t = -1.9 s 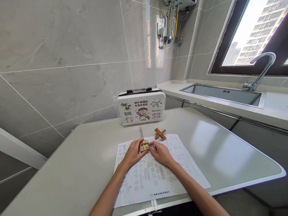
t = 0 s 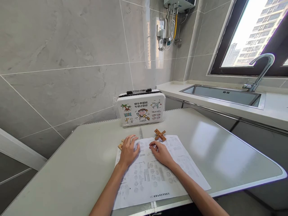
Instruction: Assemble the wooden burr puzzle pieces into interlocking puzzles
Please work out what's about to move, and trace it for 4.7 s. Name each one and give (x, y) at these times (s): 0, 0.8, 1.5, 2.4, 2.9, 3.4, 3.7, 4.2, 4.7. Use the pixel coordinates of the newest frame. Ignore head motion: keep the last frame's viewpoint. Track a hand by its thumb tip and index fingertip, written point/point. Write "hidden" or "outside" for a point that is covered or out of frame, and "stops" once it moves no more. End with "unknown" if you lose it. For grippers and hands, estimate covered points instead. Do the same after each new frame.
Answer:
brown slotted wooden puzzle piece: (160, 135) (161, 133) (151, 140) (147, 149) (149, 148) (149, 149) (148, 149) (134, 143) (133, 144)
brown slotted wooden puzzle piece: (160, 136) (161, 133) (150, 141) (147, 150) (150, 148) (149, 148) (153, 141) stops
brown notched wooden puzzle piece: (161, 135) (162, 133) (152, 141) (151, 148) (153, 147) (153, 146) (156, 141) stops
left hand: (138, 144)/(140, 139) (147, 153)/(152, 153) (150, 152)/(146, 139) (151, 156)/(148, 140) (154, 160)/(147, 138) (151, 155)/(148, 140) (151, 155)/(147, 139) (141, 146)/(133, 141) (137, 147)/(131, 140)
right hand: (151, 147)/(150, 147) (157, 140)/(161, 134) (155, 138)/(154, 142) (154, 143)/(159, 148) (156, 141)/(161, 147) (156, 140)/(160, 147) (160, 137)/(164, 143) stops

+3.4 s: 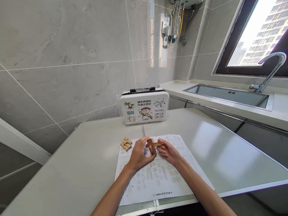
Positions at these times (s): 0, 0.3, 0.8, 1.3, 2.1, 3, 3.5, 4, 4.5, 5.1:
brown slotted wooden puzzle piece: (152, 148) (151, 147) (137, 141) (135, 141) (133, 142) (131, 140) stops
brown slotted wooden puzzle piece: (152, 146) (156, 140) (157, 139) (157, 139) (157, 142) (151, 149) (150, 149) (150, 150) (149, 150) (147, 149)
brown notched wooden puzzle piece: (156, 145) (159, 140) (160, 139) (159, 140) (160, 142) (155, 148) (157, 147) (158, 147) (157, 147) (157, 144)
left hand: (153, 153)/(151, 138) (153, 153)/(149, 138) (143, 144)/(136, 139) (139, 145)/(134, 138) (136, 147)/(133, 137) (155, 160)/(151, 143) (153, 161)/(150, 145) (152, 161)/(150, 145) (152, 161)/(149, 146) (149, 159)/(147, 144)
right hand: (159, 139)/(163, 145) (163, 135)/(167, 142) (164, 135)/(169, 142) (163, 135)/(168, 142) (163, 136)/(168, 143) (158, 142)/(164, 147) (160, 139)/(165, 145) (160, 139)/(166, 145) (160, 139)/(166, 145) (161, 137)/(166, 145)

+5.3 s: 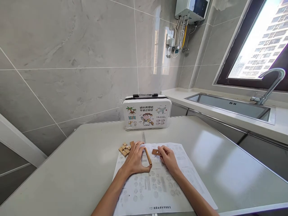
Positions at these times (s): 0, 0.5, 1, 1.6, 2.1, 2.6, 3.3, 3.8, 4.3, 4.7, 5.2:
brown slotted wooden puzzle piece: (148, 157) (149, 156) (147, 155) hidden hidden (137, 148) stops
brown notched wooden puzzle piece: (157, 152) (153, 150) (150, 149) (144, 144) (140, 144) stops
left hand: (150, 167)/(149, 150) (151, 164)/(150, 150) (149, 161)/(150, 148) (146, 153)/(147, 147) (143, 150)/(143, 147) (149, 156)/(153, 151) (153, 166)/(162, 150) (156, 172)/(161, 151) (156, 168)/(161, 150) (154, 166)/(161, 150) (153, 161)/(160, 151)
right hand: (158, 146)/(162, 155) (152, 153)/(153, 151) (154, 154)/(152, 152) (151, 160)/(146, 152) (151, 160)/(145, 153) (152, 159)/(146, 154) (155, 157)/(148, 151) (156, 157)/(149, 150) (156, 157)/(149, 150) (157, 156)/(150, 153) (158, 154)/(154, 158)

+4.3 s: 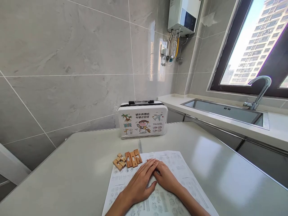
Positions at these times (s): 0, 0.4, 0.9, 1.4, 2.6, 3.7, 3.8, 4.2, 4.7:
left hand: (154, 184)/(159, 162) (152, 181)/(159, 162) (150, 175)/(158, 163) (142, 176)/(146, 181) (144, 183)/(147, 188) (145, 184)/(149, 189) (145, 183)/(149, 189) (146, 184)/(149, 190) (132, 162)/(135, 162)
right hand: (154, 170)/(147, 161) (155, 169)/(147, 165) (156, 167)/(152, 171) (156, 168)/(154, 173) (158, 167)/(157, 172) (158, 168)/(156, 174) stops

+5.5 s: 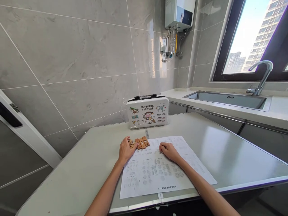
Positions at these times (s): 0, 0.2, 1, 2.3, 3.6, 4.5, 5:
light wooden burr puzzle pieces: (131, 143) (131, 144) (158, 159) (158, 159) (161, 163) (157, 155) (157, 155)
left hand: (137, 143)/(131, 138) (136, 143)/(130, 138) (164, 171)/(161, 151) (164, 171)/(161, 152) (166, 176)/(163, 157) (160, 160)/(155, 148) (162, 164)/(158, 151)
right hand: (162, 148)/(162, 153) (162, 148)/(161, 152) (167, 151)/(164, 154) (168, 164)/(163, 160) (170, 161)/(167, 160) (162, 165)/(165, 166) (164, 164)/(161, 160)

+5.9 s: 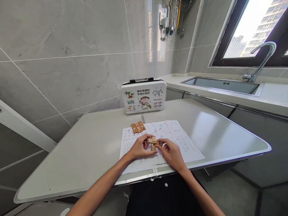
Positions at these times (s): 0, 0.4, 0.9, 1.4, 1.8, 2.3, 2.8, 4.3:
light wooden burr puzzle pieces: (153, 143) (153, 143) (153, 144) (152, 142) (153, 142) (153, 144) (153, 143) (171, 123)
left hand: (158, 153)/(156, 139) (158, 153)/(155, 139) (159, 156)/(157, 139) (157, 152)/(155, 136) (156, 154)/(157, 138) (156, 155)/(159, 139) (156, 155)/(159, 136) (146, 137)/(146, 128)
right hand: (157, 145)/(157, 142) (158, 144)/(156, 142) (157, 146)/(155, 143) (161, 142)/(159, 140) (158, 144)/(157, 144) (159, 144)/(160, 152) (159, 143)/(160, 150) (173, 122)/(176, 121)

